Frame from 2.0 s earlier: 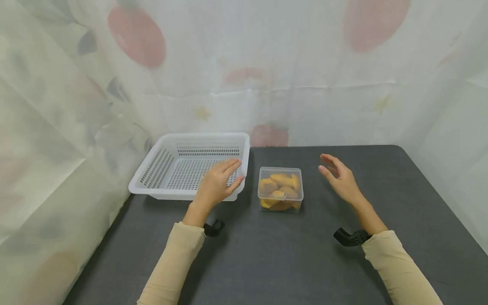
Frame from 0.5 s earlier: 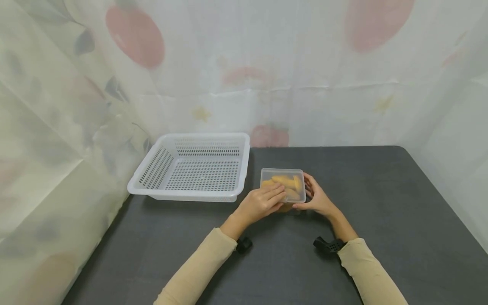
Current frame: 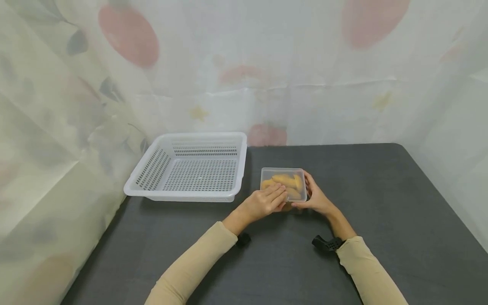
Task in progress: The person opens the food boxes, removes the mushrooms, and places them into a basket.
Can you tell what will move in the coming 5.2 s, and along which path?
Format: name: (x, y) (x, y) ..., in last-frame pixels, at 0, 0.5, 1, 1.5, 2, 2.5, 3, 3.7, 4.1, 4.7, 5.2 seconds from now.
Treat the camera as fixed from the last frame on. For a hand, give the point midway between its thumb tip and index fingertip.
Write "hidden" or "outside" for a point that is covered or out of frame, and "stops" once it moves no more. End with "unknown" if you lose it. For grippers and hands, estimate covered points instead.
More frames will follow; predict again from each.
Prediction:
left hand: (281, 197) (282, 197) (283, 198) (281, 195) (281, 191) (280, 191) (265, 196) (259, 192) (260, 186) (263, 179) (267, 175)

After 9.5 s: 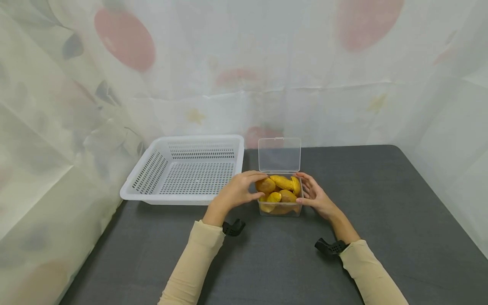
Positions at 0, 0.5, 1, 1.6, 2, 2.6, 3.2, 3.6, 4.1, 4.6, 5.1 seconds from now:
stubby yellow mushroom with brown cap: (265, 186) (262, 182) (251, 177) (230, 170) (219, 170) (219, 188) stops
left hand: (261, 187) (256, 183) (245, 180) (224, 172) (214, 171) (221, 173) (235, 176) (251, 178) (267, 181) (275, 181) (275, 183)

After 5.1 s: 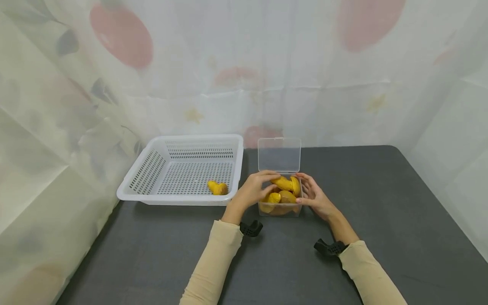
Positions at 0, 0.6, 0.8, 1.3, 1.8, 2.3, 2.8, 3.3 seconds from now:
long-stemmed yellow mushroom: (285, 184) (285, 178) (284, 178) (275, 170) (255, 163) (237, 158) (220, 157) (218, 174)
left hand: (274, 182) (272, 177) (271, 176) (260, 172) (239, 166) (222, 162) (203, 160) (199, 164)

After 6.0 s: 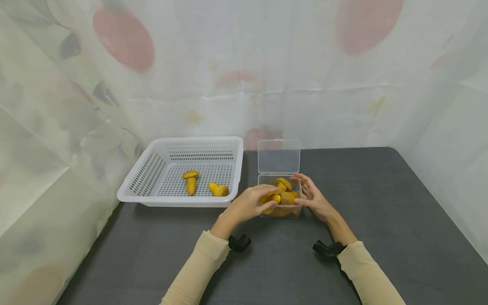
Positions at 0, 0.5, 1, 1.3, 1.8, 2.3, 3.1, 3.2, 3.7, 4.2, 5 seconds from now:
yellow mushroom with flared cap: (270, 202) (270, 201) (270, 201) (268, 192) (266, 187) (262, 181) (237, 168) (231, 166) (220, 168) (230, 169) (230, 169)
left hand: (274, 198) (274, 200) (273, 198) (268, 187) (264, 180) (255, 176) (223, 162) (217, 159) (207, 160) (207, 162) (240, 177)

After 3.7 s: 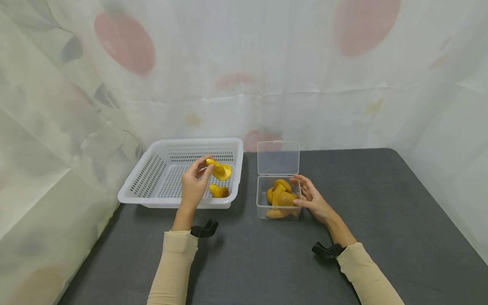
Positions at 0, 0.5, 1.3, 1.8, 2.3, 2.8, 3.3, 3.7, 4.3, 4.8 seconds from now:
yellow mushroom with flared cap: (220, 169) (229, 171) stops
left hand: (206, 162) (207, 164) (240, 178) (259, 188) (276, 197) (283, 198) (285, 199) (284, 200) stops

